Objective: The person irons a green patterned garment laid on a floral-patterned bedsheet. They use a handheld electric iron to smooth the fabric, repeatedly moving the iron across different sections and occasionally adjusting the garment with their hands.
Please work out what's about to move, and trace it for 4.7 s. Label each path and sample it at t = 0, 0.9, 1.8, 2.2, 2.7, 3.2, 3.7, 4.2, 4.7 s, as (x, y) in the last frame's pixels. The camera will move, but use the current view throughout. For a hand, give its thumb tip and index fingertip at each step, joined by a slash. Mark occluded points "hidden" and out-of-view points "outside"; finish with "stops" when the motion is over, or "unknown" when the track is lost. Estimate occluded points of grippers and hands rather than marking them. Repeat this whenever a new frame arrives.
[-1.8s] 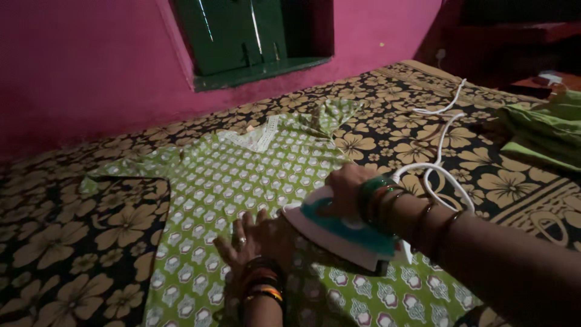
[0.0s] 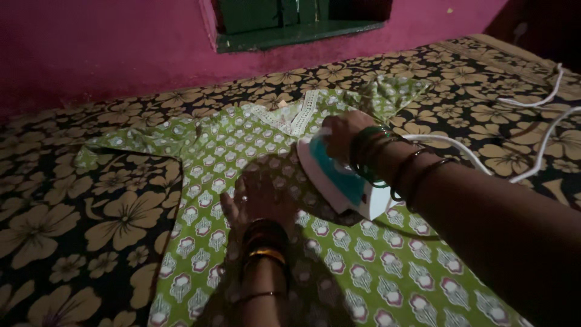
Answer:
white and teal electric iron: (340, 180) (362, 278) (287, 196) (281, 198) (297, 260) (265, 262) (233, 210) (238, 204) (285, 270)
left hand: (285, 196)/(267, 174) (255, 258)/(223, 227) (174, 211)/(199, 179) (243, 204)/(225, 176) (221, 273)/(209, 241) (211, 250)/(186, 219) (206, 220)/(190, 199) (207, 224)/(193, 205) (223, 267)/(197, 232)
right hand: (323, 138)/(324, 128) (327, 242)/(305, 210) (266, 153)/(272, 141) (252, 170)/(258, 154) (262, 233)/(255, 203) (233, 228)/(236, 204) (210, 178)/(229, 165) (208, 181)/(219, 156) (253, 232)/(274, 212)

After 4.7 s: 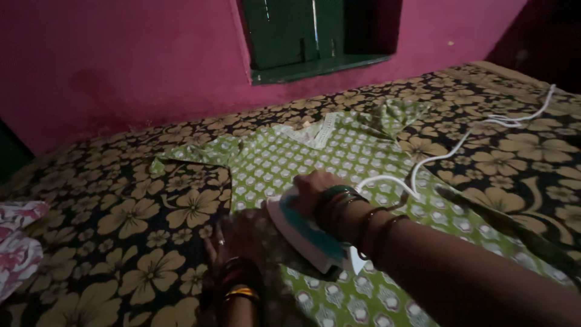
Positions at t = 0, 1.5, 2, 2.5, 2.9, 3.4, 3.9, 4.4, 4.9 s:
white and teal electric iron: (310, 233) (345, 191) (388, 219) (379, 194) (369, 176) (405, 200) (427, 207) (396, 175) (392, 172)
left hand: (260, 241)/(240, 215) (284, 194)/(269, 181) (324, 229)/(313, 207) (344, 200)/(332, 179) (343, 187)/(325, 170) (364, 209)/(344, 185) (380, 212)/(369, 189) (370, 182)/(358, 163) (365, 178)/(353, 159)
right hand: (287, 202)/(301, 191) (329, 164)/(345, 157) (370, 184)/(388, 177) (365, 162)/(380, 156) (356, 148)/(371, 143) (387, 168)/(406, 162) (409, 172)/(429, 167) (387, 144)/(397, 142) (380, 143)/(397, 139)

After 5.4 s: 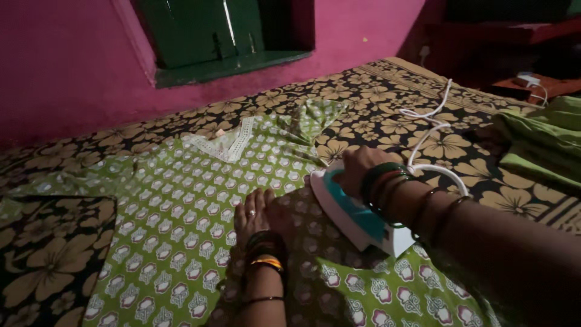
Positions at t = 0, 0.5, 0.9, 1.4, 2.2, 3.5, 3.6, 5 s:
white and teal electric iron: (358, 213) (345, 177) (339, 176) (341, 227) (291, 196) (270, 268) (260, 261) (224, 277)
left hand: (285, 208)/(267, 189) (292, 201)/(275, 179) (291, 197)/(274, 175) (285, 229)/(275, 205) (253, 205)/(235, 184) (213, 241)/(176, 236) (214, 243)/(189, 231) (171, 271)/(138, 250)
right hand: (334, 179)/(350, 167) (327, 148)/(335, 135) (322, 153)/(339, 141) (315, 201)/(333, 186) (274, 168)/(292, 159) (240, 239)/(263, 217) (237, 229)/(257, 213) (193, 254)/(212, 230)

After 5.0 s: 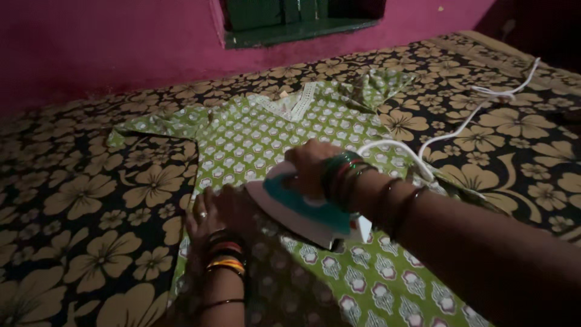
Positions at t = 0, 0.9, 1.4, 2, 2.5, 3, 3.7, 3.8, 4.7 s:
white and teal electric iron: (303, 209) (271, 163) (276, 165) (268, 211) (250, 175) (253, 168) (264, 234) (262, 239) (248, 170)
left hand: (249, 203)/(223, 183) (237, 182)/(224, 163) (227, 175)/(209, 159) (202, 215)/(192, 184) (206, 188)/(191, 173) (204, 181)/(193, 160) (200, 220)/(186, 207) (200, 224)/(182, 206) (212, 187)/(194, 168)
right hand: (281, 185)/(294, 170) (260, 130)/(273, 125) (256, 143)/(269, 134) (245, 187)/(262, 173) (239, 143)/(252, 138) (234, 146)/(248, 133) (242, 212)/(254, 194) (237, 216)/(253, 198) (236, 138)/(246, 135)

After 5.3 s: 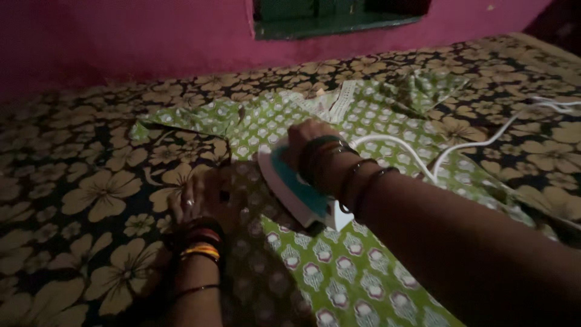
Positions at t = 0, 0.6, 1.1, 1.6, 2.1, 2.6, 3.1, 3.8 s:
white and teal electric iron: (298, 187) (393, 242) (432, 249) (395, 188) (368, 154) (397, 180) (424, 209) (391, 166)
left hand: (241, 193)/(214, 173) (265, 233)/(263, 197) (341, 235)/(318, 203) (351, 199)/(345, 170) (343, 182)/(321, 157) (341, 190)/(321, 163) (352, 215)/(330, 182) (348, 181)/(326, 146)
right hand: (283, 150)/(301, 145) (372, 189)/(392, 183) (422, 202)/(410, 166) (403, 146)/(397, 124) (378, 118)/(376, 113) (406, 139)/(393, 129) (438, 167)/(422, 150) (400, 124)/(393, 119)

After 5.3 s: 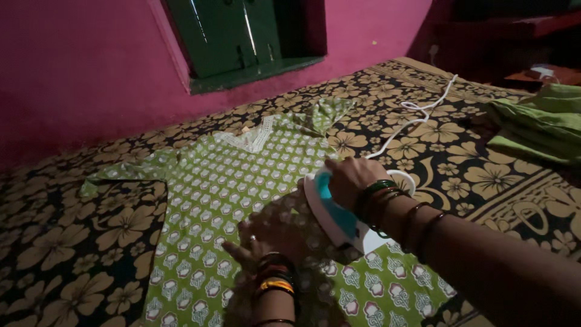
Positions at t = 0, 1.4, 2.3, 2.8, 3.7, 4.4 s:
white and teal electric iron: (338, 214) (353, 182) (362, 163) (379, 183) (387, 186) (414, 202)
left hand: (293, 235)/(284, 217) (319, 200)/(302, 183) (308, 205)/(301, 192) (306, 213)/(302, 197) (320, 214)/(309, 194) (318, 217)/(308, 190)
right hand: (339, 177)/(330, 167) (350, 154)/(341, 147) (360, 142)/(349, 125) (377, 160)/(362, 144) (392, 155)/(378, 143) (420, 174)/(399, 155)

